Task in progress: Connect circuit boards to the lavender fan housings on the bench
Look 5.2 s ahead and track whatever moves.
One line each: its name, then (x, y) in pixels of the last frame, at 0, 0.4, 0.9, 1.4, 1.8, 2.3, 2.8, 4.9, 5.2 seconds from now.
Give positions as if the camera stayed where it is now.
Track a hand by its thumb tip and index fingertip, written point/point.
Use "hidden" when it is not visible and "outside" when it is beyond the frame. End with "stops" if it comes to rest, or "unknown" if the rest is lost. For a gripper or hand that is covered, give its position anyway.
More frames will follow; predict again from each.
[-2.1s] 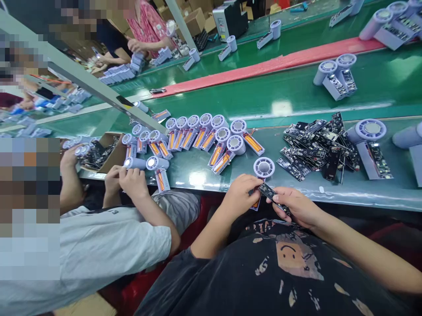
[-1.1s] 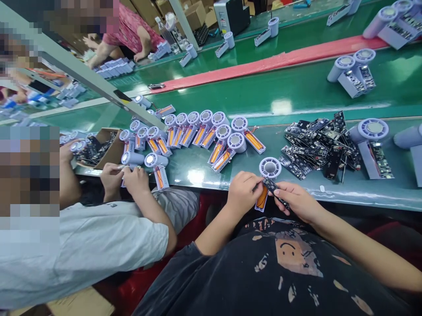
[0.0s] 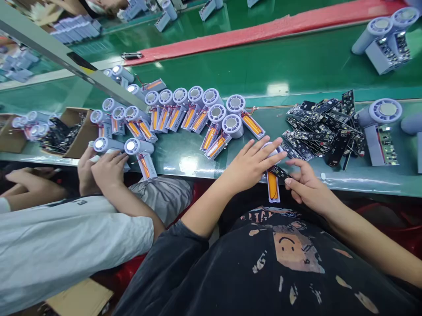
lavender fan housing: (271, 169) (266, 164) (264, 169) (267, 169) (270, 170) (271, 171) (277, 173) (278, 169) (280, 167)
black circuit board: (284, 176) (287, 175) (285, 171) (285, 169) (290, 171) (295, 167) (306, 170) (290, 176) (284, 174)
left hand: (259, 163)/(281, 154) (269, 168)/(274, 153) (267, 173)/(271, 159) (272, 175)/(277, 162) (275, 174)/(276, 167) (275, 175)/(276, 168) (273, 175)/(278, 170) (279, 173)/(279, 168) (280, 173)/(279, 168)
right hand: (283, 178)/(282, 167) (284, 177)/(281, 165) (285, 177)/(280, 170) (285, 173)/(280, 168) (289, 177)/(285, 167) (291, 179)/(286, 172) (297, 181)/(291, 174) (306, 191)/(297, 172) (290, 184)/(280, 171)

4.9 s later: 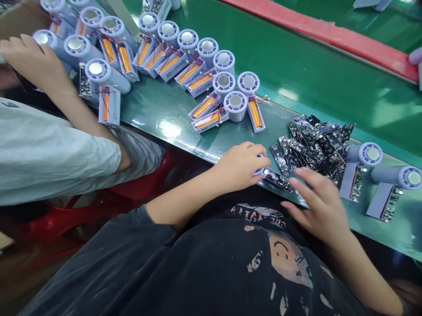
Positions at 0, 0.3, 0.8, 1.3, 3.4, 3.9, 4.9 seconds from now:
lavender fan housing: (262, 169) (265, 168) (262, 171) (261, 171) outside outside hidden
black circuit board: (276, 179) (271, 175) (275, 172) (278, 173) hidden outside hidden
lavender fan housing: (251, 97) (251, 97) (251, 97) (251, 97) (249, 96) (252, 151) (263, 151)
black circuit board: hidden hidden hidden hidden (283, 163) (282, 160) (248, 155)
left hand: (263, 173)/(264, 168) (264, 173)/(264, 168) (264, 174)/(264, 169) (264, 175)/(264, 170) (262, 120)/(269, 123) (271, 187)/(280, 186) (258, 155)/(263, 152)
right hand: (281, 198)/(282, 178) (268, 187)/(267, 171) (272, 185)/(268, 174) (273, 184)/(269, 176) (345, 189)/(383, 183) (283, 172)/(287, 168) (267, 162)/(265, 162)

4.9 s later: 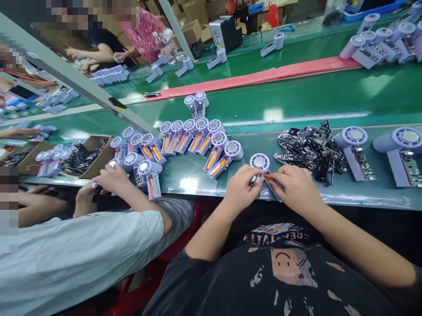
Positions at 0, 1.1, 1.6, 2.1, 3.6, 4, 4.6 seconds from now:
lavender fan housing: (265, 172) (257, 173) (256, 173) (259, 174) (260, 181) stops
black circuit board: (254, 180) (244, 183) (243, 186) (249, 194) (245, 193) (247, 189) (247, 191)
left hand: (261, 177)/(265, 173) (257, 183)/(252, 179) (256, 186)/(253, 189) (252, 186)/(255, 188) (248, 194)/(255, 184) (253, 196)/(265, 186) (256, 190)/(257, 188)
right hand: (271, 179)/(271, 180) (258, 179)/(255, 177) (255, 182)/(256, 185) (256, 180)/(253, 182) (267, 186)/(267, 179) (273, 179)/(266, 178) (272, 172)/(271, 168)

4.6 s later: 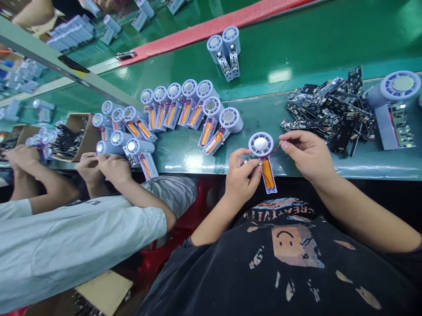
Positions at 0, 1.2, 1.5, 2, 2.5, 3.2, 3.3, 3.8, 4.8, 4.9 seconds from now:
black circuit board: (249, 167) (250, 168) (250, 169) (255, 164) (255, 166) (254, 163) (253, 164) (251, 168) (257, 164) (257, 163)
right hand: (279, 144)/(278, 138) (263, 170)/(268, 158) (264, 166)/(261, 166) (265, 162)/(264, 167) (263, 162)/(263, 168) (269, 168)/(271, 167) (271, 167)/(270, 168) (265, 166)/(263, 169) (267, 160)/(269, 168) (267, 159)/(269, 169)

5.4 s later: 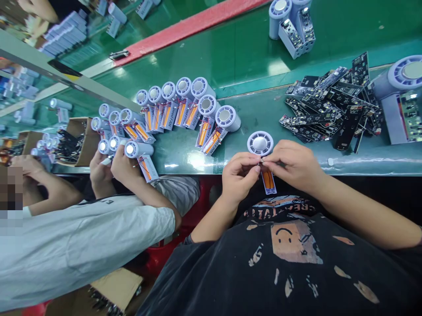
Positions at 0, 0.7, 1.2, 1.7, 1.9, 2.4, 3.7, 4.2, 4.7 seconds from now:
lavender fan housing: (263, 156) (261, 155) (263, 155) (258, 162) (263, 163) (262, 163) (267, 155) (268, 156) (272, 156)
black circuit board: (258, 165) (262, 179) (290, 179) (281, 178) (282, 178) (279, 179) (282, 172) (283, 170) (284, 165)
left hand: (261, 168)/(262, 163) (256, 196)/(259, 160) (270, 177)/(270, 157) (263, 168)/(266, 168) (265, 179)/(266, 169) (259, 170)/(263, 169) (259, 151)/(272, 138) (257, 170)/(265, 159) (253, 167)/(267, 156)
right hand: (263, 161)/(264, 168) (261, 194)/(278, 193) (282, 171)/(277, 178) (278, 180)/(275, 189) (279, 179)/(273, 185) (273, 180)/(270, 185) (276, 169)/(277, 172) (278, 167)/(275, 167) (280, 169)/(281, 160)

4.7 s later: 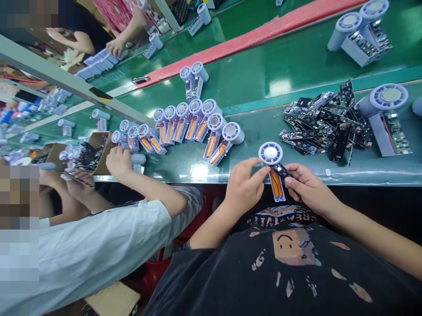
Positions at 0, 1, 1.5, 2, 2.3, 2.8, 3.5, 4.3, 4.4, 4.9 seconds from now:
lavender fan housing: (273, 166) (269, 176) (281, 177) (277, 176) (273, 175) (271, 176) (272, 176) (274, 164) (271, 163) (274, 168)
black circuit board: (285, 175) (288, 179) (299, 178) (297, 180) (292, 180) (290, 181) (290, 181) (302, 175) (300, 175) (295, 167)
left hand: (256, 176)/(269, 166) (279, 179)/(284, 171) (282, 176)/(280, 178) (279, 183)/(281, 177) (283, 181)/(278, 178) (286, 181)/(279, 172) (278, 180)/(277, 174) (268, 168)/(277, 162) (270, 170)/(279, 162) (272, 169)/(271, 165)
right hand: (281, 178)/(282, 170) (291, 184)/(284, 174) (301, 182)/(293, 172) (299, 185)/(295, 174) (297, 184)/(292, 174) (288, 181)/(281, 172) (288, 180)/(282, 171) (301, 179)/(292, 167) (298, 178)/(289, 166) (290, 169)/(282, 160)

